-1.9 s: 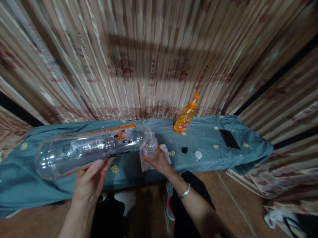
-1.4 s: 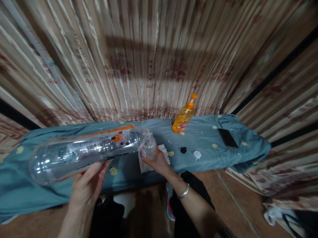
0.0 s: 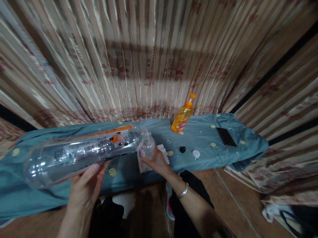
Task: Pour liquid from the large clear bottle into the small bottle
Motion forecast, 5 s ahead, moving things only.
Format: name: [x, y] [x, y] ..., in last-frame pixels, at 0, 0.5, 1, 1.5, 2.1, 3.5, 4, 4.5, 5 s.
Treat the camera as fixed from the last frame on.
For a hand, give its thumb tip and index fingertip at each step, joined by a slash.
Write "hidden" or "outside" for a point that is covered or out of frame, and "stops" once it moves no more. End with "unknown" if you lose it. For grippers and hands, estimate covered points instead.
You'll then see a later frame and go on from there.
left hand: [102, 160]/[94, 156] [101, 160]/[92, 149] [101, 159]/[94, 157] [101, 158]/[94, 153] [100, 159]/[93, 153] [101, 161]/[91, 154] [101, 159]/[93, 151] [100, 160]/[93, 156] [101, 159]/[94, 150]

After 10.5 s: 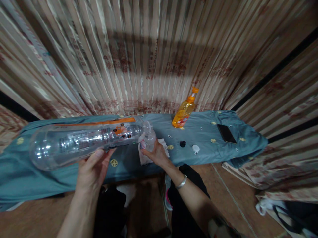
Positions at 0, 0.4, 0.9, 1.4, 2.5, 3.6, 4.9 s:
large clear plastic bottle with orange label: [88, 141] [88, 141] [89, 141] [97, 138] [87, 138] [83, 142] [86, 142]
left hand: [106, 147]/[98, 141] [105, 147]/[98, 141] [106, 147]/[99, 141] [107, 145]/[103, 140] [95, 145]/[92, 142] [102, 147]/[93, 137] [105, 147]/[95, 137]

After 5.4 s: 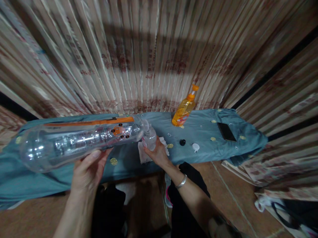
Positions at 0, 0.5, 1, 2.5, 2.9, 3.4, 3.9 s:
right hand: [144, 147]/[149, 135] [143, 149]/[150, 134] [144, 150]/[149, 135] [143, 151]/[147, 137] stops

